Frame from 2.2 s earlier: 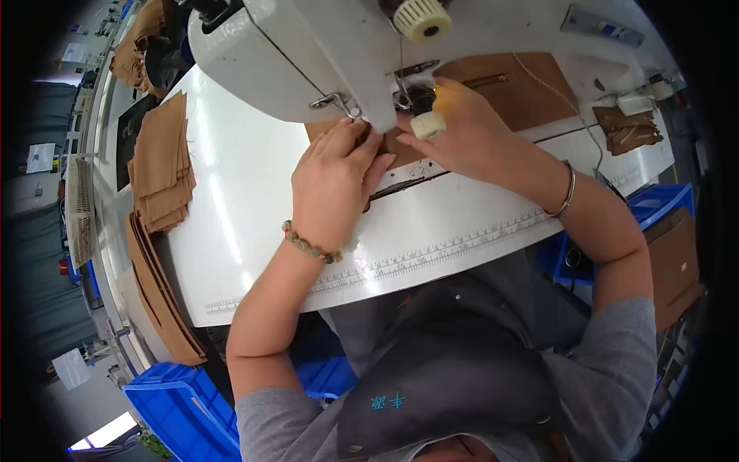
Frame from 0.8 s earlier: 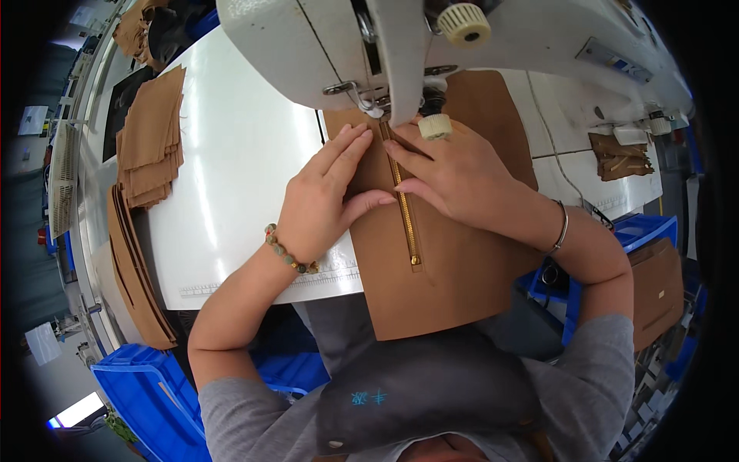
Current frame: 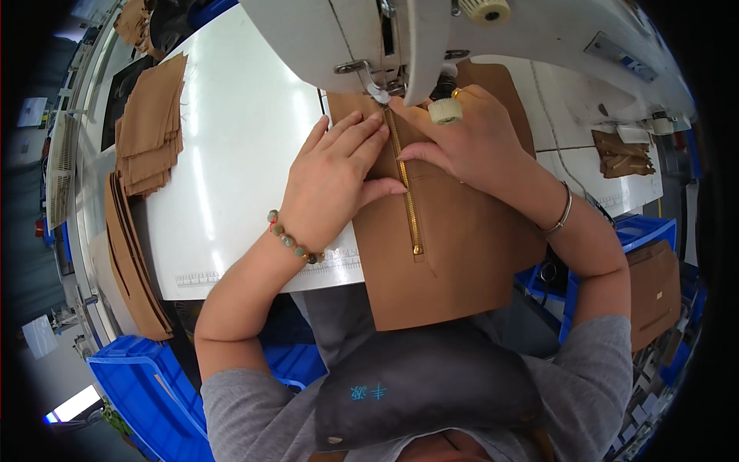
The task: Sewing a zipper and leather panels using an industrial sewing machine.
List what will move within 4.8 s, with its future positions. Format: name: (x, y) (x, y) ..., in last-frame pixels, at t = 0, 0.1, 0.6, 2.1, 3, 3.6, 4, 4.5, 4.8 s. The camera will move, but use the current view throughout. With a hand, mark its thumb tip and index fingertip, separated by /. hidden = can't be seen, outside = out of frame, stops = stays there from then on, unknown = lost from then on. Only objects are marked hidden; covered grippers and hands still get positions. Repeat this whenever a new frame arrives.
large brown leather panel with gold zipper: (445, 208) (445, 206) (440, 207) (438, 181) (438, 182) (440, 181) (442, 183) (470, 162) (466, 170)
left hand: (397, 189)/(381, 128) (396, 188)/(380, 127) (393, 193)/(382, 127) (393, 261)/(397, 249) (397, 268)/(406, 254) (405, 263)/(407, 246) (410, 282)/(412, 266) (419, 278)/(418, 267) (419, 279)/(419, 269)
right hand: (409, 160)/(411, 118) (410, 173)/(410, 124) (413, 195)/(406, 128) (465, 282)/(431, 248) (476, 284)/(438, 245) (479, 280)/(440, 247) (503, 253)/(479, 211) (535, 184)/(524, 161) (514, 189)/(502, 162)

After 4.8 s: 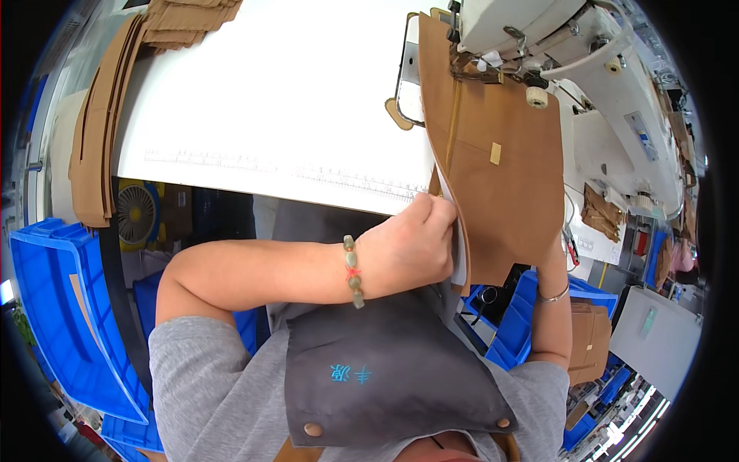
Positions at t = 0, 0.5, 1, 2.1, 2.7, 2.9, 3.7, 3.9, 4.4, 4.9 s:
large brown leather panel with gold zipper: (491, 159) (484, 159) (478, 161) (460, 165) (465, 163) (464, 161) (460, 161) (462, 151) (462, 131) (466, 126)
left hand: (418, 236)/(423, 225) (409, 239)/(428, 221) (404, 237)/(426, 217) (386, 241)/(402, 216) (406, 200)/(423, 144) (406, 209)/(425, 142) (411, 214)/(436, 139) (417, 198)/(440, 123) (428, 154)/(445, 83) (419, 162)/(432, 108)
right hand: (515, 195)/(513, 171) (513, 152)/(511, 127) (513, 141)/(511, 114) (412, 252)/(424, 203) (430, 237)/(436, 194) (438, 196)/(455, 152) (435, 209)/(450, 150) (437, 192)/(454, 134) (440, 146)/(455, 99) (443, 158)/(449, 122)

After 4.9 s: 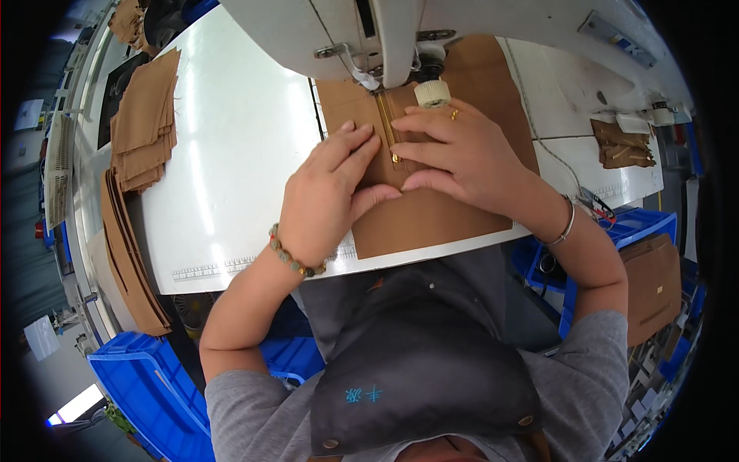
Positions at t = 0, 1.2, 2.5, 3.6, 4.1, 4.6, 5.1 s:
large brown leather panel with gold zipper: (418, 136) (415, 109) (396, 79) (404, 106) (414, 119) (410, 106) (410, 102)
left hand: (388, 196)/(373, 137) (389, 172)/(375, 120) (324, 117)/(330, 105) (335, 143)/(329, 131) (390, 177)/(376, 120) (389, 176)/(376, 124) (388, 157)/(371, 109)
right hand: (408, 183)/(397, 142) (409, 160)/(394, 118) (439, 116)/(445, 110) (400, 160)/(387, 123) (424, 100)/(416, 102) (399, 156)/(392, 123) (399, 143)/(397, 116)

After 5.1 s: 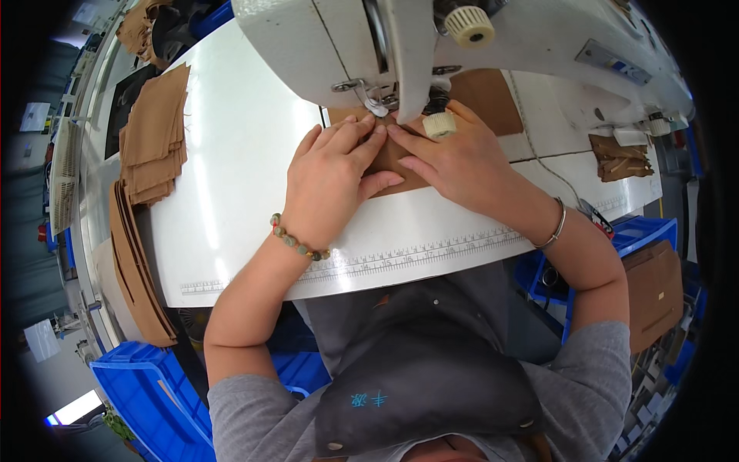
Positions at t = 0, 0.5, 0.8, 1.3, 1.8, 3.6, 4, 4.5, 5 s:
large brown leather panel with gold zipper: (416, 125) (417, 120) (417, 121) (451, 152) (448, 163) (455, 156) (453, 156) (473, 138) (471, 133)
left hand: (394, 178)/(378, 131) (392, 175)/(377, 128) (394, 173)/(375, 129) (388, 173)/(377, 129) (394, 193)/(380, 136) (395, 184)/(376, 126) (394, 186)/(375, 126) (375, 160)/(375, 119) (378, 149)/(377, 107)
right hand: (405, 164)/(403, 138) (405, 161)/(398, 131) (405, 162)/(399, 131) (415, 206)/(420, 177) (412, 175)/(405, 136) (465, 67)/(450, 67) (439, 103)/(450, 99) (313, 231)/(334, 112) (292, 237)/(313, 187)

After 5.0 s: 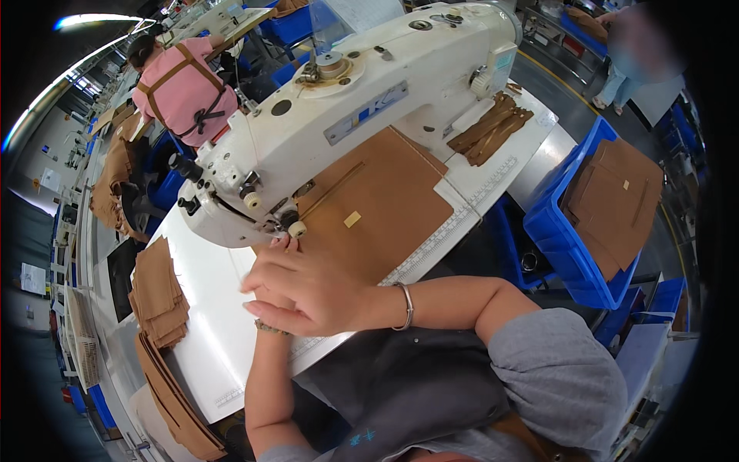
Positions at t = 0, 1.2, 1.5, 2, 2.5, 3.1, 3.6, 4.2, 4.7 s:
large brown leather panel with gold zipper: (364, 208) (380, 274) (378, 277) (379, 279) (392, 289) (390, 292) (372, 294) (618, 196) (616, 195)
red and black thread snips: hidden hidden hidden (363, 240) (401, 206) (437, 172) (481, 175) stops
left hand: (307, 254)/(294, 226) (349, 336)/(322, 308) (347, 334)/(322, 308) (335, 311)/(281, 290) (351, 325)/(301, 296) (353, 337)/(305, 305) (338, 339)/(292, 307) (315, 333)/(262, 308) (323, 335)/(270, 311)
right hand: (251, 314)/(248, 286) (482, 256)/(478, 250) (526, 301)/(529, 303) (377, 238)/(372, 225) (350, 232)/(330, 226) (455, 175)/(439, 158) (368, 267)/(381, 246) (656, 199)/(664, 201) (507, 114)/(503, 109)

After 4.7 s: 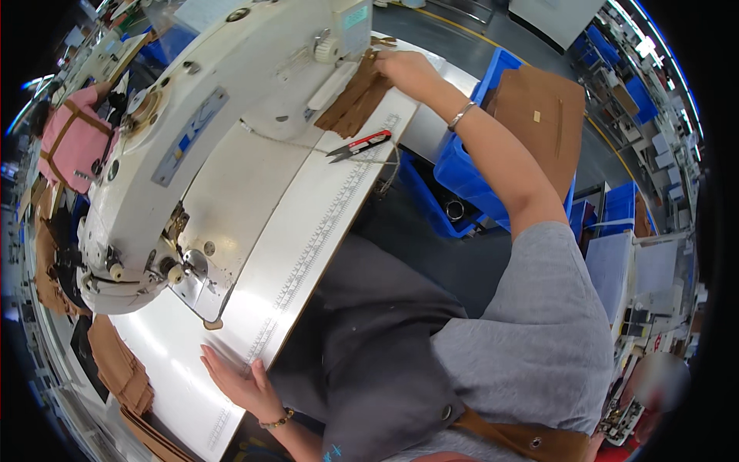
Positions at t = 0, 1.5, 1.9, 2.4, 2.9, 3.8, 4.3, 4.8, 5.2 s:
small brown rectangular fabric piece: hidden (109, 349) (107, 346) (259, 325) (265, 296) (233, 306) (233, 306) (233, 306) (251, 297)
loose brown zipper with gold teeth: (367, 79) (306, 265) (304, 239) (294, 301) (305, 284) (243, 321) (251, 323) (254, 328) (286, 303)
left hand: (258, 356)/(205, 348) (121, 357)/(120, 357) (110, 357)/(110, 351) (275, 363)/(269, 342) (201, 269)/(197, 274) (205, 299)/(192, 268) (207, 297)/(191, 267) (204, 297)/(193, 268) (184, 299)/(170, 275)
right hand: (384, 70)/(379, 66) (282, 252)/(274, 238) (273, 241)/(262, 234) (274, 285)/(242, 299) (268, 262)/(246, 284) (256, 281)/(194, 283) (238, 296)/(188, 290) (243, 316)/(206, 311) (259, 286)/(231, 279)

